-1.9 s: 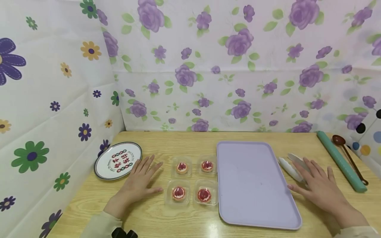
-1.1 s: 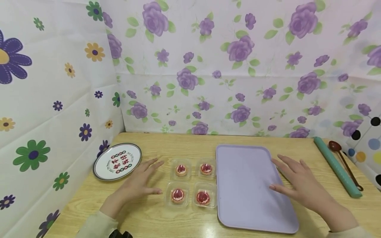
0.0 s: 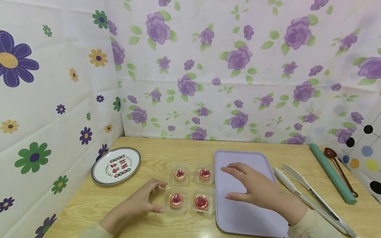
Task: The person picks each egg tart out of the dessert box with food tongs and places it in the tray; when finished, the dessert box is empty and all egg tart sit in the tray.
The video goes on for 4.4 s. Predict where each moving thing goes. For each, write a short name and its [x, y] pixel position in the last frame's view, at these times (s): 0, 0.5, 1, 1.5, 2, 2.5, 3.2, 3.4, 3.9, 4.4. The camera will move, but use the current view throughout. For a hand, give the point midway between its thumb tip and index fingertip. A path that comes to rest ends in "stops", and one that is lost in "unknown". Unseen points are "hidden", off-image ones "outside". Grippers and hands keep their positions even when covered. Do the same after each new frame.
clear plastic lid: [176, 199] [176, 199] [176, 199] [176, 199] [176, 199] [175, 199] [175, 198] [176, 196] [179, 192] [186, 188]
right hand: [220, 180] [201, 182] [183, 187] [173, 190] [168, 192] [167, 195] [168, 193] [168, 191] [172, 186] [180, 183]

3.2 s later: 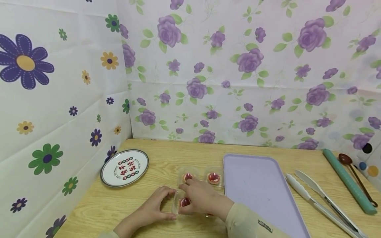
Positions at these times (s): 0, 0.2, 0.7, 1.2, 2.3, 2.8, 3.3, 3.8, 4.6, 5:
clear plastic lid: [184, 202] [184, 201] [188, 196] [196, 193] [201, 204] [199, 206] [193, 212] [186, 220] [184, 226] [183, 229]
left hand: [176, 202] [176, 201] [176, 199] [176, 196] [194, 200] [193, 204] [185, 207] [180, 214] [177, 223] [176, 226]
right hand: [177, 197] [177, 194] [181, 190] [190, 187] [201, 194] [201, 198] [198, 204] [194, 216] [190, 226] [188, 228]

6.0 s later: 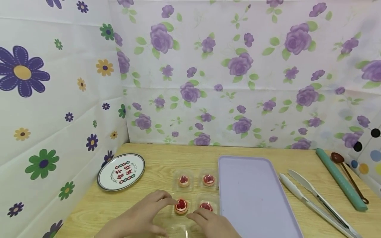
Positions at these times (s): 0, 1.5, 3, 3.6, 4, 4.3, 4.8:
clear plastic lid: [207, 207] [207, 207] [205, 208] [208, 205] [214, 200] [224, 202] [231, 208]
left hand: [174, 214] [196, 200] [198, 205] [199, 206] [198, 205] [198, 204] [196, 197]
right hand: [185, 226] [199, 201] [200, 202] [201, 201] [209, 196] [216, 198] [222, 202]

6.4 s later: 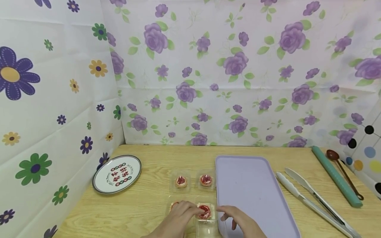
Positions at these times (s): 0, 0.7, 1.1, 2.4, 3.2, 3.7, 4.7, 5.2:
clear plastic lid: [208, 227] [207, 235] [206, 236] [207, 235] [205, 232] [205, 232] hidden hidden
left hand: [201, 223] [198, 231] [199, 232] [198, 228] [181, 200] [170, 177] [172, 178] [173, 180]
right hand: [216, 219] [213, 229] [211, 232] [211, 230] [214, 220] [206, 197] [179, 174] [175, 178]

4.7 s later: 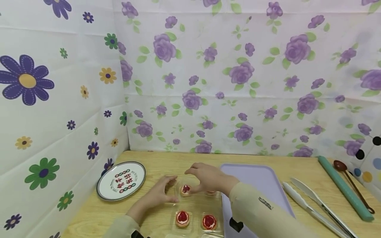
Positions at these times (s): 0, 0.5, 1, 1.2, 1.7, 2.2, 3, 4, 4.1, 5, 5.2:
clear plastic lid: [186, 189] [186, 189] [186, 189] [186, 189] [186, 186] [187, 183] [195, 177] [192, 168] [191, 168] [188, 170] [187, 170]
right hand: [185, 181] [180, 185] [179, 187] [180, 187] [181, 185] [181, 182] [185, 175] [190, 167] [189, 166] [188, 168] [187, 169]

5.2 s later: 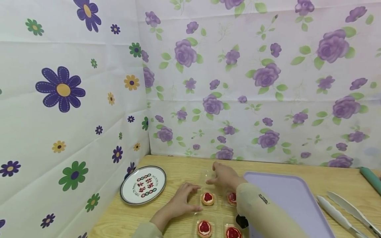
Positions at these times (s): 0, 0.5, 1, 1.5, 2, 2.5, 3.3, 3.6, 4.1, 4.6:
clear plastic lid: [233, 198] [233, 198] [233, 198] [233, 198] [233, 198] [233, 198] [234, 200] [234, 198] [235, 195] [238, 187]
left hand: [200, 195] [199, 196] [199, 193] [203, 191] [215, 190] [223, 195] [224, 196] stops
right hand: [207, 175] [207, 174] [210, 170] [218, 176] [225, 186] [227, 194] [228, 197] [228, 198] [227, 193] [230, 185]

